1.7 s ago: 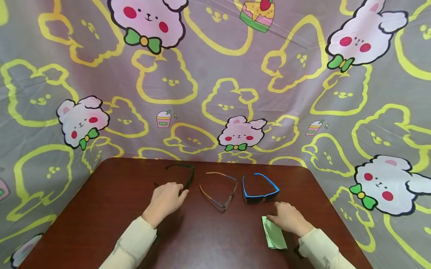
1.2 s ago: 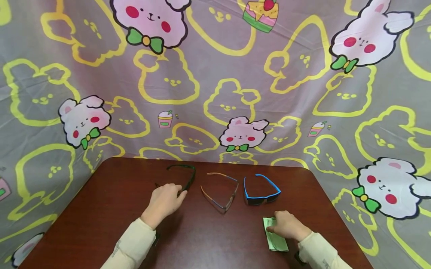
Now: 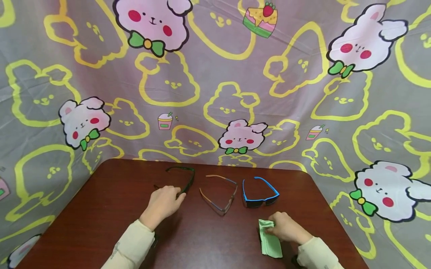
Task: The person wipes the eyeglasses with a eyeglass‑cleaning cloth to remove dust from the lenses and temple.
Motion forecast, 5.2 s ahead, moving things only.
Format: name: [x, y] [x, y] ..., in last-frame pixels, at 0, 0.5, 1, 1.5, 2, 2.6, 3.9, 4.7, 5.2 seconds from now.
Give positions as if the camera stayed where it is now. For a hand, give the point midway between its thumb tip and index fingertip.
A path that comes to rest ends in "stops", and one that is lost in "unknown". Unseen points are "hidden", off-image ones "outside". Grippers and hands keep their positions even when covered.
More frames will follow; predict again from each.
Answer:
dark green sunglasses with blue mirrored lenses: [185, 186] [185, 186] [185, 186] [184, 188] [184, 192] [184, 190] [229, 194] stops
light green cleaning cloth: [270, 238] [263, 229] [257, 221] [258, 217] [258, 217] [259, 218] [260, 188] [246, 191] [239, 191]
left hand: [183, 195] [177, 200] [179, 196] [179, 198] [178, 203] [182, 197] [205, 196] [208, 199] [208, 196]
right hand: [268, 233] [265, 229] [258, 220] [261, 216] [262, 217] [262, 217] [265, 189] [245, 197] [239, 197]

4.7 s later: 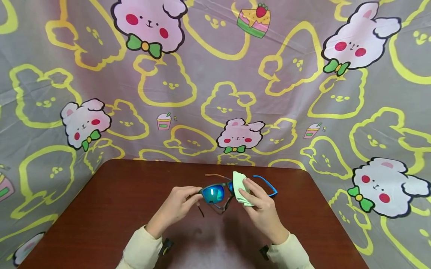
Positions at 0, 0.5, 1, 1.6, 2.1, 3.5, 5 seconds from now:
dark green sunglasses with blue mirrored lenses: [224, 191] [225, 190] [224, 189] [226, 190] [225, 189] [224, 192] [233, 187]
light green cleaning cloth: [242, 188] [235, 188] [240, 187] [238, 190] [242, 189] [235, 194] [225, 199]
left hand: [204, 196] [205, 194] [203, 192] [207, 193] [205, 192] [212, 193] [213, 193]
right hand: [241, 194] [234, 194] [239, 193] [236, 195] [240, 192] [230, 200] [220, 202]

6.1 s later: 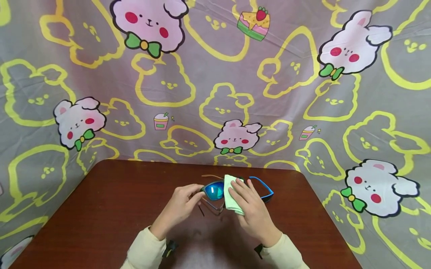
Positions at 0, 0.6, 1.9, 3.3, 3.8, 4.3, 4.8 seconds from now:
light green cleaning cloth: [234, 194] [247, 190] [252, 192] [246, 194] [246, 194] [241, 195] [235, 198]
left hand: [207, 194] [205, 196] [203, 196] [198, 187] [198, 198] [200, 197] [203, 196]
right hand: [231, 196] [244, 190] [251, 192] [245, 196] [245, 197] [241, 198] [235, 201]

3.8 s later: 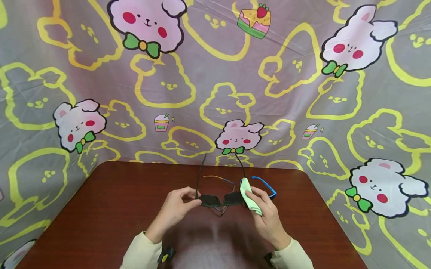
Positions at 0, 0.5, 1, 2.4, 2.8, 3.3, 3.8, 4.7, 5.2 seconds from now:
dark green sunglasses with blue mirrored lenses: [222, 197] [222, 193] [225, 192] [228, 192] [228, 193] [229, 191] [230, 189] [229, 188] [232, 191]
light green cleaning cloth: [249, 196] [244, 196] [237, 200] [236, 199] [235, 198] [235, 198] [226, 203] [227, 204] [223, 206]
left hand: [200, 200] [202, 199] [205, 198] [209, 197] [208, 198] [211, 197] stops
right hand: [247, 199] [243, 200] [237, 203] [237, 204] [238, 203] [233, 201] [225, 207] [225, 210] [222, 211]

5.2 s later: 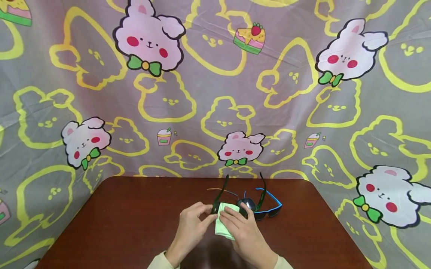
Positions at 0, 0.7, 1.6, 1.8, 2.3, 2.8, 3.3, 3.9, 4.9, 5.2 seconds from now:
dark green sunglasses with blue mirrored lenses: [236, 203] [235, 204] [236, 210] [234, 209] [220, 201] [222, 207] [228, 213] [227, 211] [227, 214] [226, 216]
light green cleaning cloth: [226, 220] [227, 217] [223, 222] [221, 224] [237, 233] [258, 216] [258, 203] [250, 202] stops
left hand: [216, 213] [215, 212] [214, 214] [210, 213] [200, 205] [200, 212] [207, 216] [206, 214] [208, 217] [208, 220]
right hand: [226, 225] [226, 220] [223, 223] [221, 226] [234, 229] [260, 214] [262, 206] [251, 210] [250, 205] [250, 205]

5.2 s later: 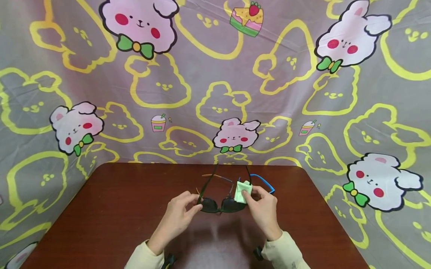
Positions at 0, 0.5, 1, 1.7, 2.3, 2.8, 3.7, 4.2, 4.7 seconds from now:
dark green sunglasses with blue mirrored lenses: [220, 201] [220, 206] [220, 207] [220, 205] [217, 209] [217, 211] [211, 209] stops
light green cleaning cloth: [243, 191] [246, 189] [247, 189] [245, 192] [248, 188] [250, 185] [241, 188] [225, 194] [221, 195]
right hand: [244, 190] [246, 188] [247, 187] [245, 190] [249, 186] [252, 183] [243, 186] [224, 196] [215, 200]

